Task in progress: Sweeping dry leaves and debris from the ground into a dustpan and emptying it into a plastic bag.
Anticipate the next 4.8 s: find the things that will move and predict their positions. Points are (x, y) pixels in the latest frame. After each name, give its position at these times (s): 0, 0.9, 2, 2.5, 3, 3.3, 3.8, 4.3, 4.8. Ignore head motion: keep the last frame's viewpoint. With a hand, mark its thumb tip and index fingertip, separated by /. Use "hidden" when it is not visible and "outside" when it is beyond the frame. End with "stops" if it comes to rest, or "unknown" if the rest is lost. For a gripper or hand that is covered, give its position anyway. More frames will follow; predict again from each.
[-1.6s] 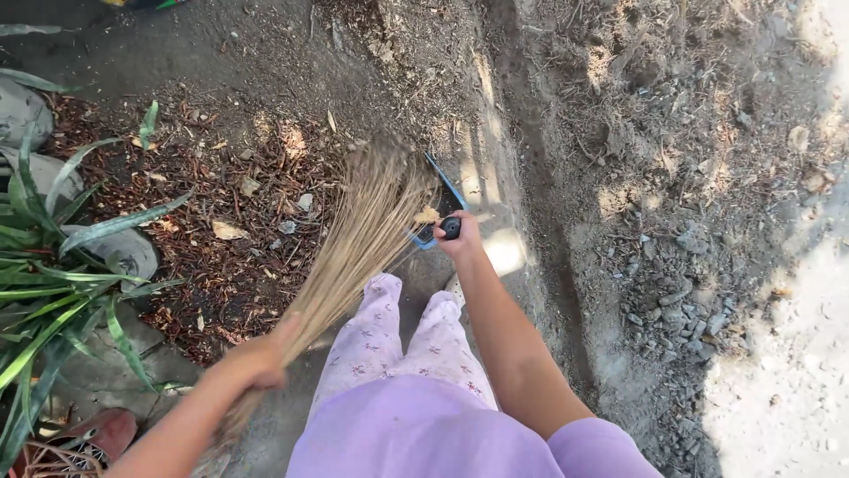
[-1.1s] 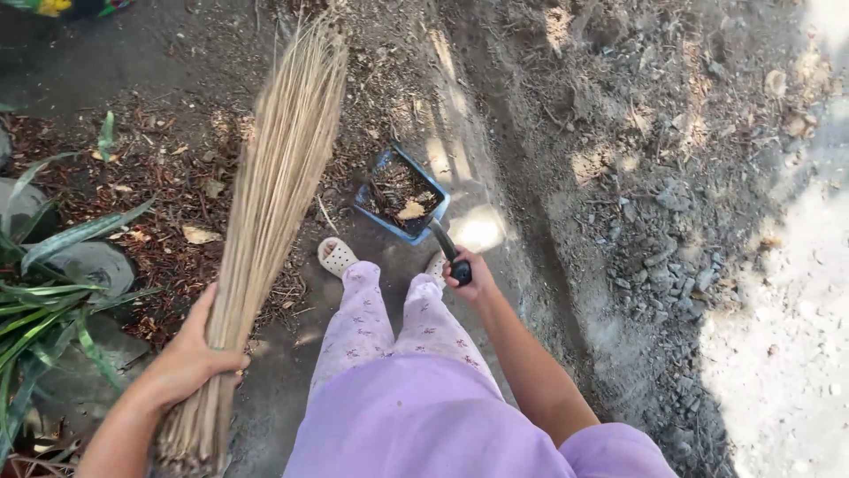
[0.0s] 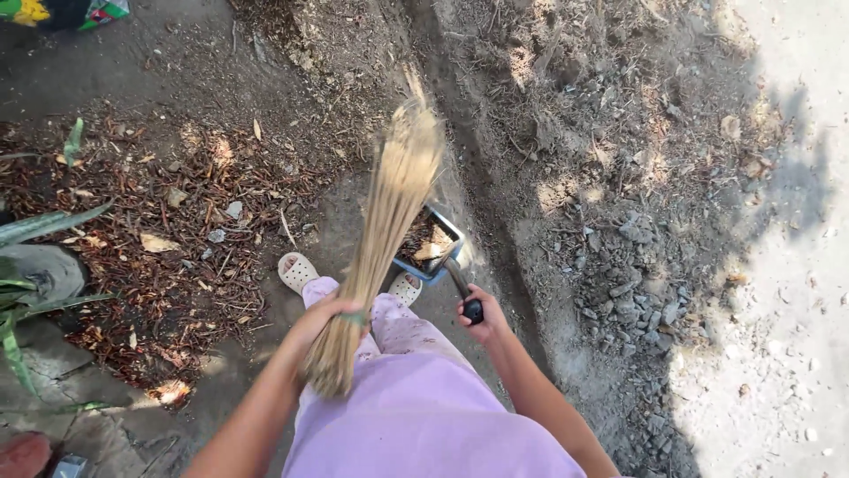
straw stick broom: (379, 242) (380, 211) (285, 268) (338, 260) (335, 304) (255, 265) (215, 290) (198, 281) (137, 88)
blue dustpan with long black handle: (430, 247) (460, 237) (475, 239) (506, 220) (468, 212) (428, 221) (341, 233) (323, 208) (323, 192)
left hand: (367, 306)/(357, 288) (370, 240)/(380, 257) (288, 317)/(303, 320) (320, 298)/(324, 310) (312, 360)/(315, 359) (253, 315)/(259, 305) (226, 367)/(220, 345) (219, 333)/(220, 328) (147, 185)/(115, 138)
right hand: (465, 300)/(469, 286) (505, 294)/(509, 282) (531, 300)/(532, 292) (548, 278)/(550, 272) (521, 265)/(524, 264) (480, 260)/(483, 258) (400, 239)/(402, 237) (366, 214)/(371, 216) (366, 226)/(373, 224)

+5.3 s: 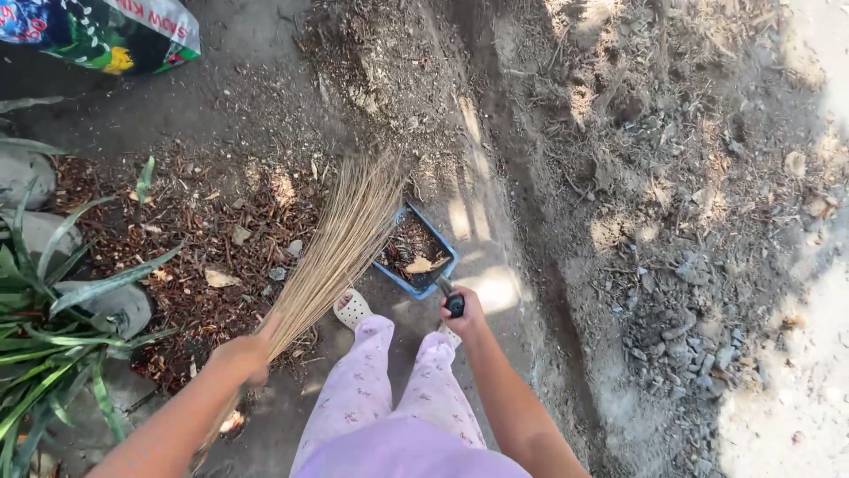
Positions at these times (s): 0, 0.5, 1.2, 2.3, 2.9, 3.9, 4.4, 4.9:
straw stick broom: (313, 285) (269, 226) (251, 334) (267, 248) (323, 365) (351, 399) (402, 364) (341, 355)
blue dustpan with long black handle: (414, 254) (412, 255) (410, 264) (422, 274) (439, 275) (445, 283) (459, 286) (452, 287)
left hand: (258, 380)/(276, 322) (271, 315)/(249, 309) (192, 465)/(204, 359) (251, 351)/(239, 276) (266, 460)/(296, 388) outside/(317, 439) (397, 461)/(385, 399) (342, 464)/(316, 391)
right hand: (450, 292)/(454, 296) (442, 287)/(447, 286) (447, 300)/(454, 295) (443, 293)/(451, 294) (448, 302)/(456, 302) (458, 320)/(465, 321) (467, 320)/(473, 320) (467, 322)/(472, 322)

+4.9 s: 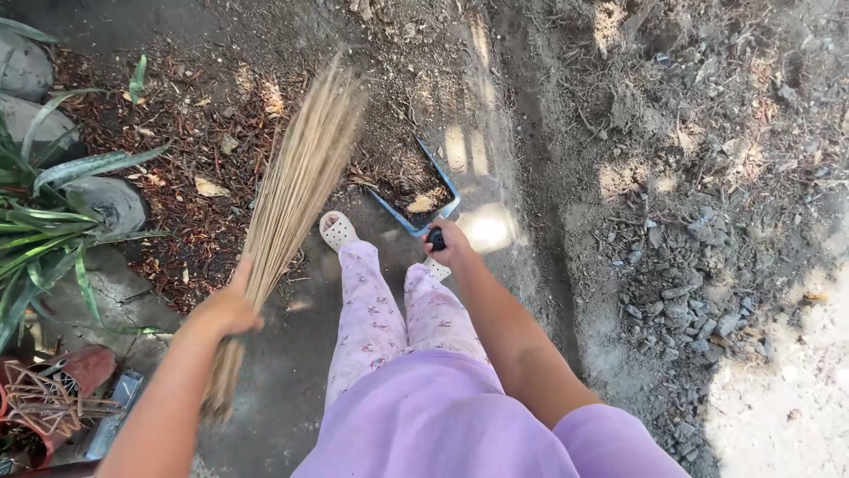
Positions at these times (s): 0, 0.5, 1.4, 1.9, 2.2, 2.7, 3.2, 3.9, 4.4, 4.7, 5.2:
straw stick broom: (276, 228) (332, 302) (272, 265) (340, 286) (201, 269) (128, 238) (146, 221) (135, 176) (121, 179) (126, 181) (127, 183)
blue dustpan with long black handle: (415, 190) (436, 197) (411, 191) (421, 195) (389, 183) (227, 74) outside hidden hidden hidden hidden
left hand: (266, 329)/(249, 261) (287, 407)/(297, 332) (232, 376)/(237, 288) (297, 377)/(318, 308) (168, 413)/(163, 318) (141, 337)/(115, 277) (175, 297)/(150, 250) (172, 236)/(149, 218) (151, 240)/(136, 224) (156, 240)/(140, 226) (156, 243)/(142, 229)
right hand: (427, 228)/(435, 230) (431, 238)/(437, 240) (431, 238)/(440, 236) (438, 244)/(442, 243) (450, 285)/(456, 267) (396, 279)/(396, 237) outside unknown

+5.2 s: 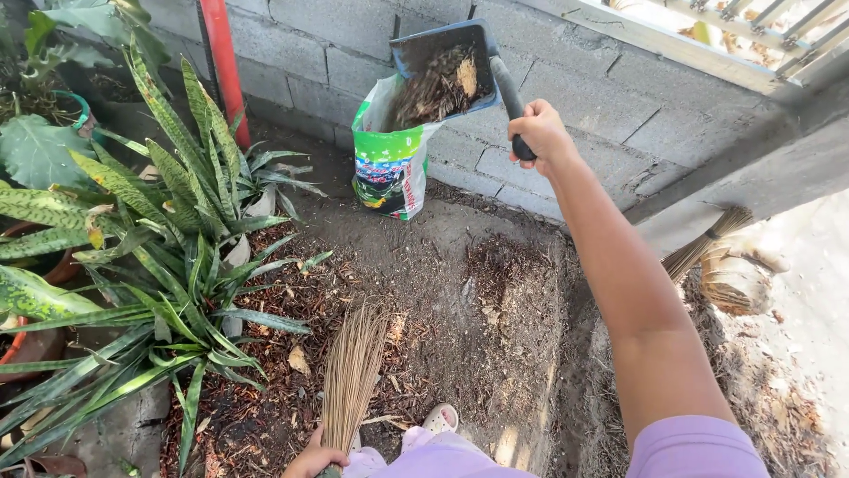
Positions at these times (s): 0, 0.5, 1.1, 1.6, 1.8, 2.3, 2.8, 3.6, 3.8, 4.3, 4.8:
straw stick broom: (348, 394) (348, 396) (349, 395) (349, 396) (350, 405) (375, 358) (460, 323) (434, 242) (412, 211) (457, 204) (426, 194)
blue dustpan with long black handle: (444, 74) (447, 45) (452, 37) (445, 63) (474, 94) (529, 289) (506, 347) (483, 300) (485, 295) (486, 288) (486, 285)
left hand: (346, 462)/(320, 428) (347, 461)/(323, 425) (347, 463)/(319, 429) (346, 464)/(316, 432) (348, 469)/(318, 437) (367, 425)/(340, 388) (436, 392)/(426, 341) (404, 274)/(416, 252) (380, 226)/(394, 211) (429, 227)/(440, 212) (370, 184)/(401, 180)
right hand: (512, 139)/(530, 121) (505, 155)/(525, 137) (503, 173)/(520, 157) (518, 231)/(533, 216) (533, 265)/(552, 251) (569, 371)/(563, 358) (538, 393)/(542, 395) (498, 331)/(503, 338) (502, 328)/(507, 336) (500, 322)/(503, 330) (500, 320)/(503, 323)

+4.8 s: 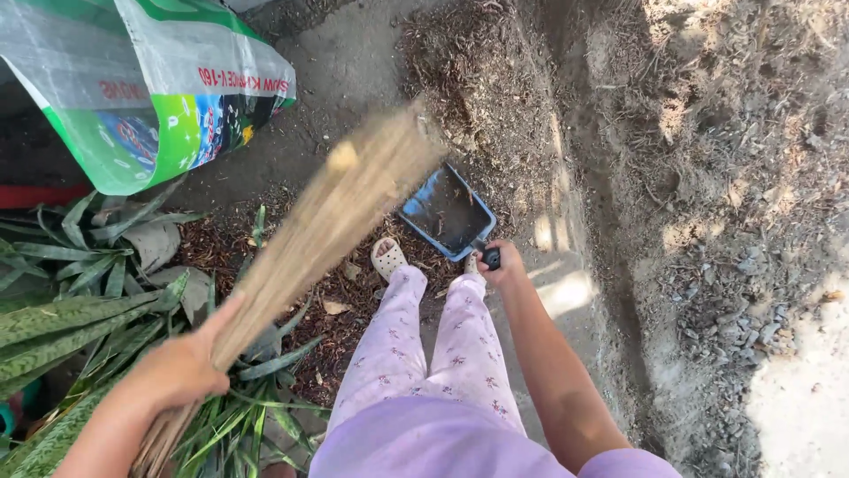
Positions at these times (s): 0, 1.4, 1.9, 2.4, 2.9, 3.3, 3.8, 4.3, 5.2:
straw stick broom: (289, 266) (387, 362) (406, 420) (464, 323) (418, 412) (467, 287) (444, 391) (485, 347) (479, 385)
blue dustpan with long black handle: (447, 212) (470, 245) (516, 300) (542, 311) (547, 308) (548, 306) (555, 309) stops
left hand: (216, 390)/(240, 290) (367, 460)/(365, 382) outside/(376, 443) (484, 391)/(453, 342) outside/(396, 429) (460, 365)/(443, 342) outside/(414, 394) (456, 434)/(457, 372) (447, 477)/(455, 409)
right hand: (488, 252)/(493, 247) (480, 267)/(485, 262) (558, 342)/(562, 333) (554, 334)/(559, 332) (552, 338)/(556, 334) (555, 340)/(561, 337) (555, 346)/(560, 342) stops

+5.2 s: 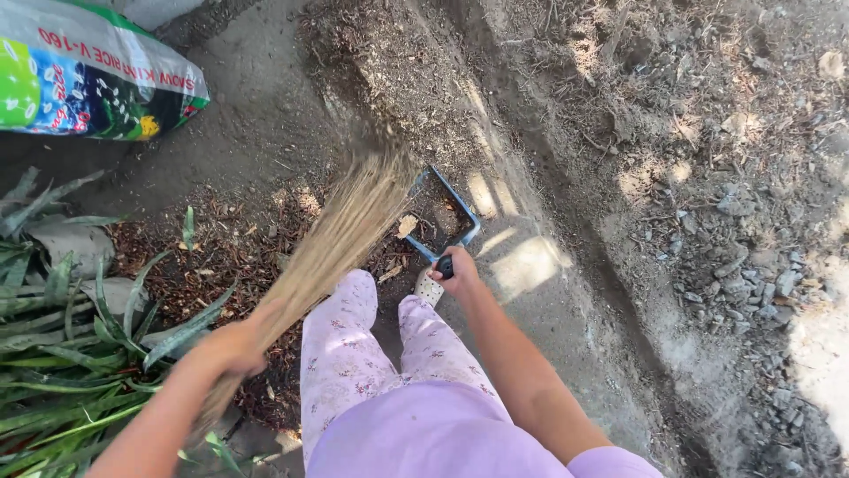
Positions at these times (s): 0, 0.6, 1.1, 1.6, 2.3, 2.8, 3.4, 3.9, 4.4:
straw stick broom: (305, 276) (363, 241) (268, 255) (331, 333) (357, 346) (346, 328) (246, 407) (387, 341) (392, 412)
blue dustpan with long black handle: (435, 215) (439, 212) (441, 216) (438, 219) (435, 221) (415, 247) (416, 294) (449, 290) (470, 286)
left hand: (255, 379)/(281, 308) (356, 341)/(357, 288) (272, 362)/(251, 290) (289, 439)/(296, 358) (339, 449)/(335, 370) (357, 427)/(347, 392) outside/(223, 447) (394, 432)/(386, 373) outside/(358, 441)
right hand: (442, 259)/(450, 256) (443, 258)/(450, 256) (430, 253)/(436, 252) (431, 254)/(437, 254) (421, 254)/(421, 256) (418, 285)/(424, 283) (460, 316)/(469, 315) (496, 303)/(503, 304) (515, 307)/(520, 305)

